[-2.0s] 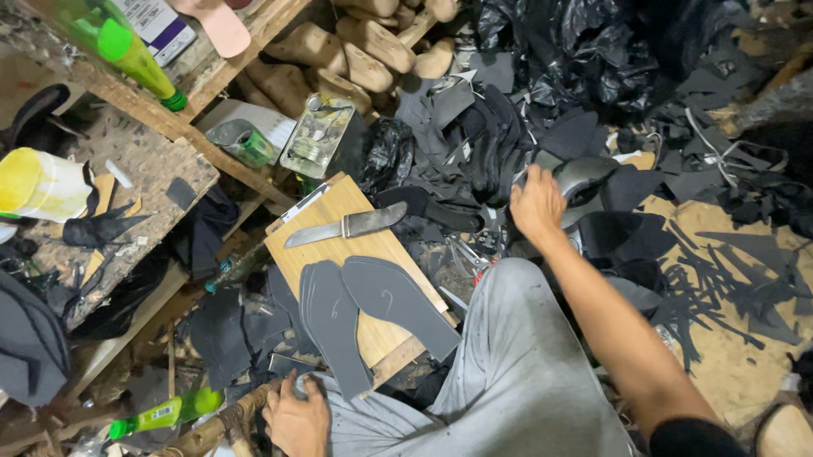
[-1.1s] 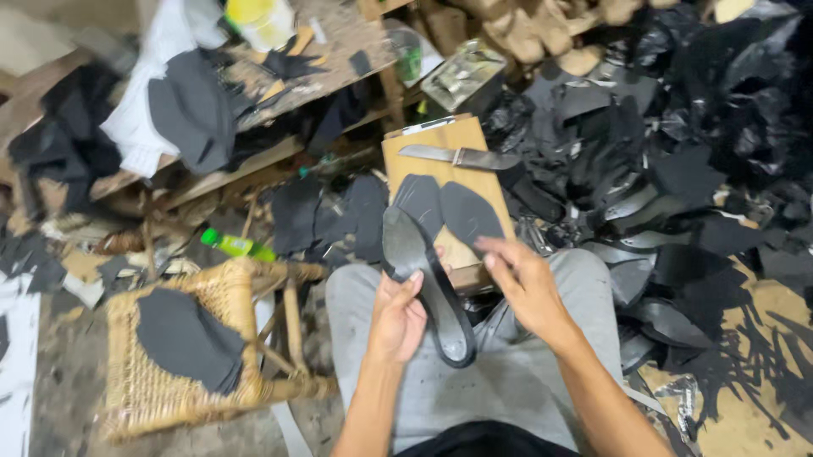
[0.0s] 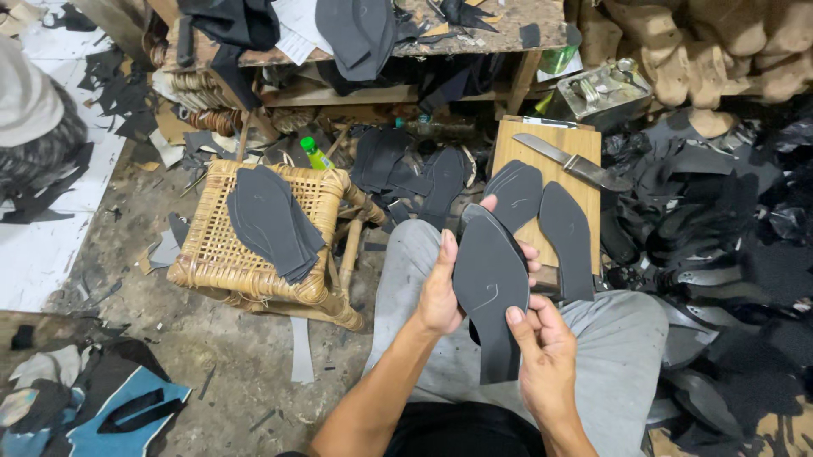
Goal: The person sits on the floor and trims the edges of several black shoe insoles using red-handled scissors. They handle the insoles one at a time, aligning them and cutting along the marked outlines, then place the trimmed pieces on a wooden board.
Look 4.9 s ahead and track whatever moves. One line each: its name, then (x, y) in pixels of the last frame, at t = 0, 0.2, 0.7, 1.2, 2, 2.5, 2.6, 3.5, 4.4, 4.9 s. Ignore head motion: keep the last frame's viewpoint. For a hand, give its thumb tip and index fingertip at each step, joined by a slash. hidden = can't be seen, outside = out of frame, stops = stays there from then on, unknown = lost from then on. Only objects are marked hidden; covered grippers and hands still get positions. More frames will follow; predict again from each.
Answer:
black molded shoe insole: (475, 328) (473, 328) (472, 330) (485, 346) (501, 356) (504, 359) (504, 359) (508, 364) (491, 337) (494, 331)
flat gray sole cutout: (493, 287) (496, 292) (499, 296) (497, 294) (496, 271) (482, 264) (481, 261) (478, 271) (500, 279) (518, 289)
left hand: (440, 229)/(495, 197) (444, 237)/(506, 205) (496, 276)/(516, 214) (490, 263)/(509, 213) (477, 231)/(469, 201) (464, 229)/(459, 199) (460, 228)/(463, 194) (462, 234)/(462, 205) (503, 273)/(518, 219) (517, 266)/(542, 235)
right hand: (514, 313)/(510, 301) (517, 314)/(515, 301) (519, 319)/(515, 306) (517, 319)/(538, 302) (495, 323)/(519, 292) (498, 318)/(506, 283) (502, 318)/(506, 284) (502, 318)/(496, 302) (494, 328)/(500, 301) (503, 325)/(513, 308)

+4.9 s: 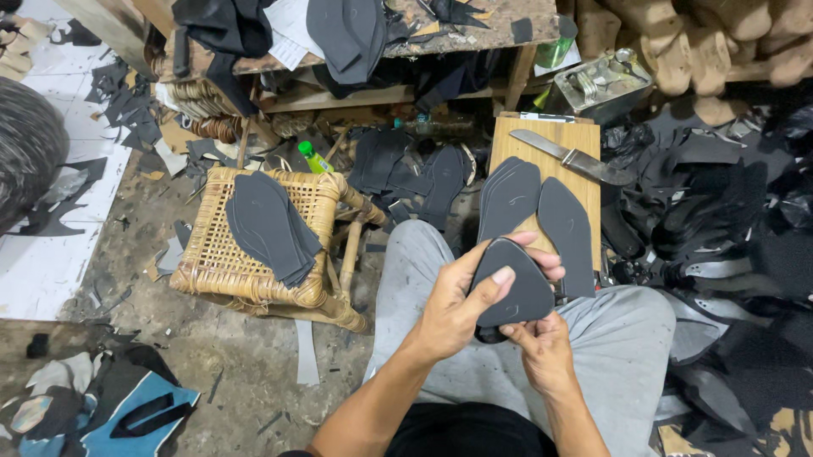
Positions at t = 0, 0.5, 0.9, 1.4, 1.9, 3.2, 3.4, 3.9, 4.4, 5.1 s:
black molded shoe insole: (490, 333) (513, 271) (500, 343) (507, 364) (529, 390) (495, 419) (517, 391) (545, 277) (543, 269) (549, 305)
flat gray sole cutout: (514, 289) (536, 303) (526, 299) (518, 295) (517, 275) (430, 346) (447, 308) (477, 192) (478, 178) (492, 194)
black block heel: hidden hidden hidden hidden hidden hidden hidden hidden (672, 250) (604, 307)
left hand: (505, 268)/(532, 236) (526, 290)/(555, 259) (509, 273)/(542, 257) (500, 245)/(526, 239) (533, 299)/(534, 291) (464, 375)/(463, 376) (484, 344)/(482, 342) (514, 230)/(512, 227) (518, 221)/(518, 212) (531, 248)/(532, 243)
right hand: (502, 325)/(512, 307) (516, 322)/(525, 289) (511, 332)/(520, 318) (515, 349)/(523, 326) (527, 348)/(532, 334) (468, 422)/(501, 381) (585, 361)/(594, 340) (625, 274)/(645, 261) (680, 263)/(682, 248) (589, 333)/(603, 297)

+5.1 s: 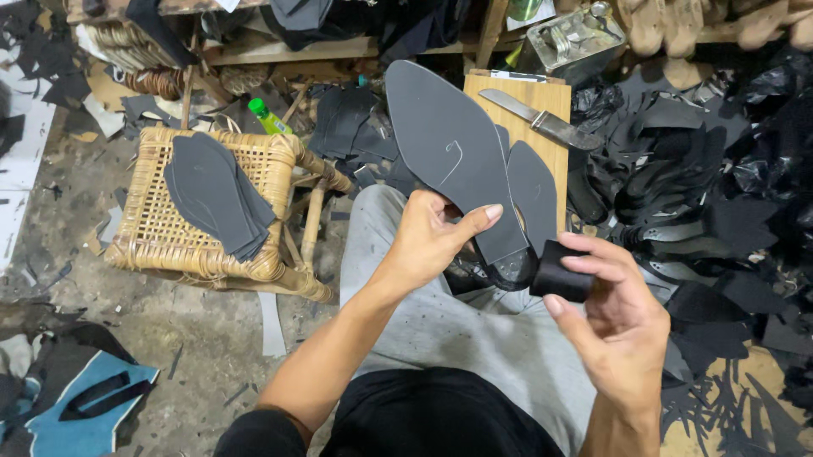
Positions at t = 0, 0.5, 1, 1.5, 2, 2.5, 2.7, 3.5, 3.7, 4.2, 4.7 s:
flat gray sole cutout: (455, 155) (440, 161) (437, 161) (428, 163) (425, 163) (417, 161) (402, 169) (359, 194) (370, 193) (369, 224) (410, 270)
black block heel: (564, 272) (525, 265) (525, 266) (509, 256) (504, 250) (502, 248) (503, 249) (489, 235) (484, 224) (491, 228) (525, 226)
left hand: (494, 212)/(496, 207) (487, 214)/(490, 213) (489, 213)/(492, 210) (473, 208)/(479, 207) (471, 205)/(476, 206) (466, 202)/(472, 199) (459, 207)/(459, 202) (425, 208)/(426, 205) (421, 203)/(426, 205) (437, 220)/(430, 209) (450, 262)/(454, 236)
right hand: (548, 298)/(564, 262) (499, 282)/(547, 232) (496, 286)/(596, 235) (480, 275)/(583, 221) (476, 264)/(574, 210) (475, 264)/(571, 207) (474, 265)/(573, 204) (468, 267)/(566, 173) (463, 265)/(565, 180) (496, 240)/(491, 218) (534, 230)/(512, 213)

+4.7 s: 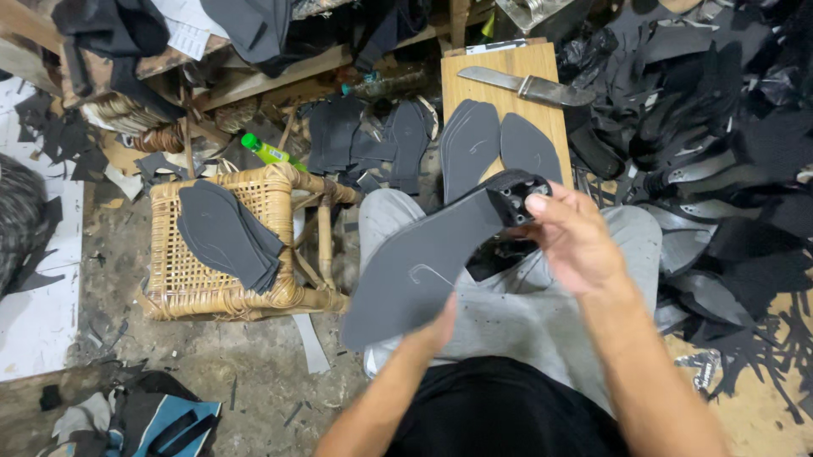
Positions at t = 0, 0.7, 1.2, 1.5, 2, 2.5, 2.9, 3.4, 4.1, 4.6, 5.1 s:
flat gray sole cutout: (417, 269) (501, 358) (511, 320) (504, 323) (515, 309) (509, 307) (531, 295) (525, 274) (566, 317) (571, 312) (542, 275)
black block heel: (523, 201) (500, 249) (474, 230) (476, 227) (582, 201) (607, 219) (500, 239) (477, 226) (469, 226) (467, 225) (474, 233)
left hand: (455, 253)/(456, 226) (491, 278)/(492, 252) (478, 257)/(472, 215) (486, 251)/(473, 215) (477, 249)/(470, 218) (467, 247)/(461, 214) (478, 253)/(467, 218) (483, 258)/(469, 218) (482, 260)/(464, 221) (477, 256)/(461, 221) (475, 253)/(460, 223)
right hand: (533, 203)/(508, 190) (517, 258)/(490, 234) (467, 262)/(492, 205) (478, 246)/(490, 200) (569, 225)/(589, 172) (555, 248)/(624, 182) (471, 258)/(555, 191) (454, 248)/(541, 173) (447, 248)/(535, 170) (448, 248)/(534, 172) (450, 249)/(546, 180)

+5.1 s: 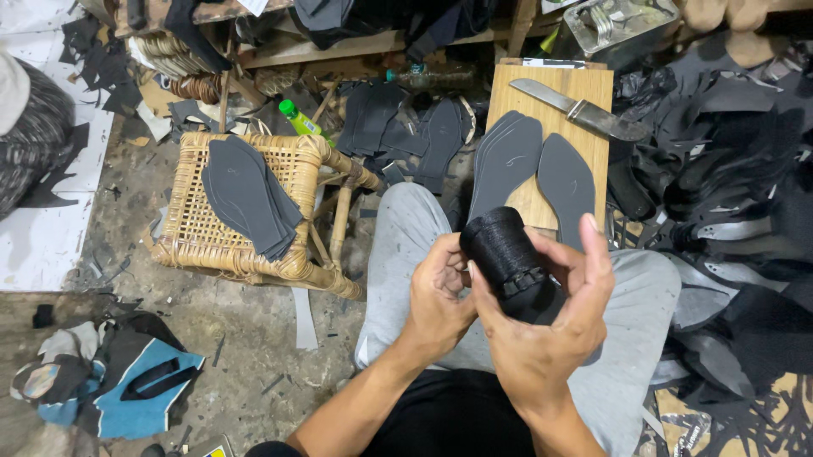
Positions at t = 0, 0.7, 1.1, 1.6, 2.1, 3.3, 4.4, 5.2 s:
flat gray sole cutout: (559, 310) (591, 336) (593, 340) (582, 334) (594, 324) (529, 270) (571, 315) (520, 283)
black block heel: (504, 255) (517, 245) (500, 248) (478, 246) (471, 243) (429, 217) (462, 241) (421, 227)
left hand: (495, 273)/(485, 239) (489, 285)/(489, 254) (507, 285)/(499, 244) (483, 257)/(480, 226) (484, 266)/(473, 228) (427, 220)/(442, 218) (481, 265)/(468, 230) (435, 237)/(428, 222)
right hand: (474, 265)/(594, 219) (487, 261)/(589, 195) (476, 267)/(559, 200) (469, 264)/(540, 197) (473, 270)/(500, 224) (513, 275)/(552, 221) (458, 266)/(483, 226) (423, 252)/(435, 212)

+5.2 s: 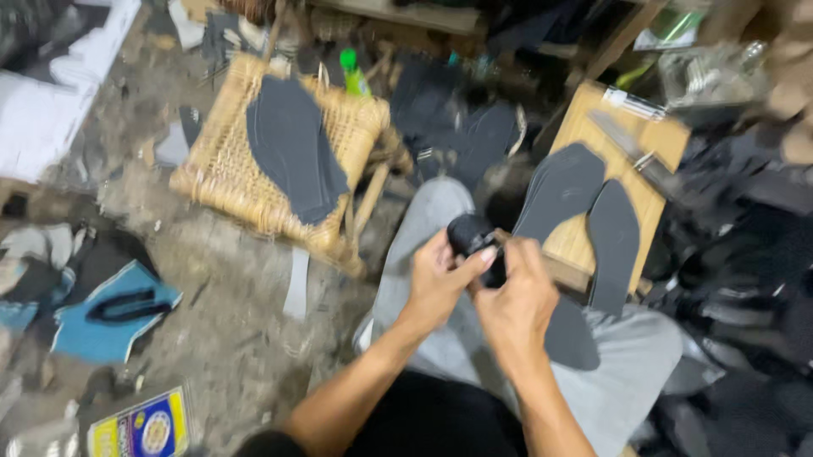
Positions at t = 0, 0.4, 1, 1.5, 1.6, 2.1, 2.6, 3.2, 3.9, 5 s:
flat gray sole cutout: (567, 330) (503, 279) (496, 278) (565, 284) (578, 290) (664, 341) (661, 333) (636, 319) (660, 351) (570, 340)
black block heel: (475, 241) (429, 217) (445, 230) (488, 205) (499, 203) (532, 234) (530, 232) (528, 226) (532, 234) (679, 296)
thin marking pen refill: hidden outside outside (657, 13) (676, 138) (613, 277) (583, 270) (548, 284) (605, 275) hidden
left hand: (487, 256)/(482, 237) (440, 227)/(437, 218) (455, 243)/(450, 231) (496, 219)/(496, 206) (509, 220)/(508, 208) (538, 238)/(540, 235) (533, 236)/(533, 230) (535, 233)/(532, 229) (542, 242)/(539, 233) (554, 295)/(565, 262)
right hand: (471, 268)/(498, 232) (537, 42)/(541, 8) outside (657, 51)/(656, 21) (685, 159)/(671, 136) (615, 288)/(607, 271) (582, 274)/(578, 258) (557, 293)/(546, 285) (595, 262)/(581, 257) (648, 311)/(677, 293)

